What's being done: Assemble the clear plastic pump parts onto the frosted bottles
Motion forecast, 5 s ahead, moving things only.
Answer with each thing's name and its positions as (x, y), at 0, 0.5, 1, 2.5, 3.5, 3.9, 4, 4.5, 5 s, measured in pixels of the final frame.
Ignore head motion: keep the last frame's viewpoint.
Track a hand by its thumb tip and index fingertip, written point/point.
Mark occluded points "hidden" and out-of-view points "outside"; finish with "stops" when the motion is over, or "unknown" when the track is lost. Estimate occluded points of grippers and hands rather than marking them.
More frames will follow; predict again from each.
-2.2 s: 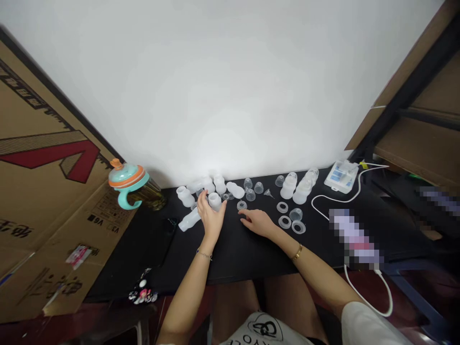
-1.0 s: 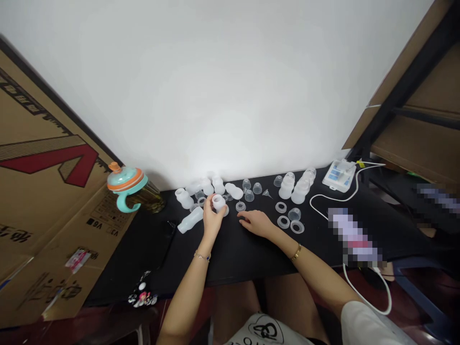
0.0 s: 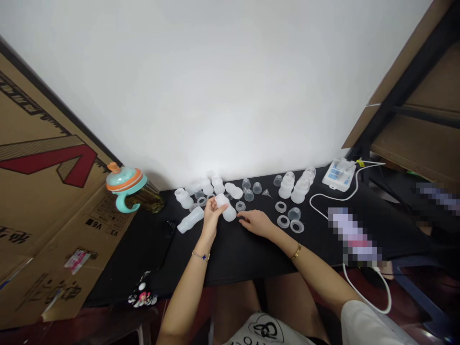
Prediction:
frosted plastic bottle: (226, 208) (226, 210) (225, 211) (231, 214) stops
clear plastic teat-shaped part: (240, 206) (240, 206) (240, 206) (242, 209) (252, 206) (249, 209) (248, 209) (246, 209) (247, 200)
left hand: (226, 203)/(219, 197) (226, 204)/(224, 199) (223, 205)/(224, 200) (229, 205)/(229, 203) (227, 203)/(233, 200) stops
right hand: (241, 221)/(237, 217) (241, 221)/(237, 217) (241, 219)/(238, 216) (244, 206)/(240, 205) (251, 201)/(248, 199) (249, 202)/(248, 198) (249, 202)/(247, 198) (249, 201)/(248, 200) (255, 194)/(255, 194)

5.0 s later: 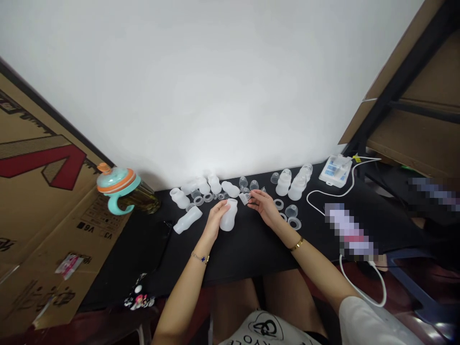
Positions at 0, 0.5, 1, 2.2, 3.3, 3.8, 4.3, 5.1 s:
left hand: (231, 204)/(232, 201) (238, 209)/(235, 203) (240, 210)/(237, 205) (241, 212)/(237, 206) stops
right hand: (252, 192)/(252, 192) (251, 193)/(252, 194) (248, 196)/(249, 198) (246, 197)/(248, 199) (246, 196)/(248, 200) (246, 196)/(248, 200) (246, 197)/(248, 200) (245, 196)/(251, 203)

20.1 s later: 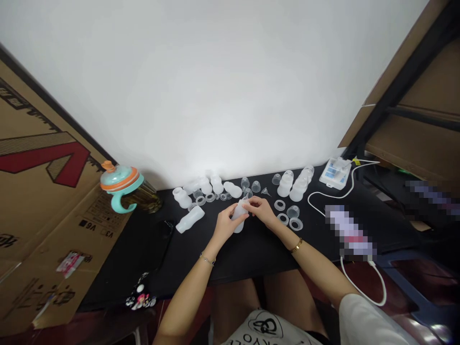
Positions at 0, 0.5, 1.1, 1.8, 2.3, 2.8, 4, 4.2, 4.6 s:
frosted plastic bottle: (239, 217) (239, 214) (238, 208) (232, 203) stops
clear plastic teat-shaped part: (244, 202) (244, 201) (237, 201) (231, 195) stops
left hand: (248, 215)/(243, 205) (246, 214)/(243, 204) (241, 210)/(238, 198) (228, 202)/(216, 190) (239, 217)/(234, 228) (241, 222)/(237, 231) (245, 221)/(234, 229) stops
right hand: (242, 205)/(243, 207) (242, 206)/(242, 204) (239, 210)/(239, 201) (240, 210)/(238, 207) (242, 212)/(248, 219) (243, 218)/(248, 222) (245, 210)/(251, 217) (245, 206)/(250, 212) (246, 202)/(247, 189)

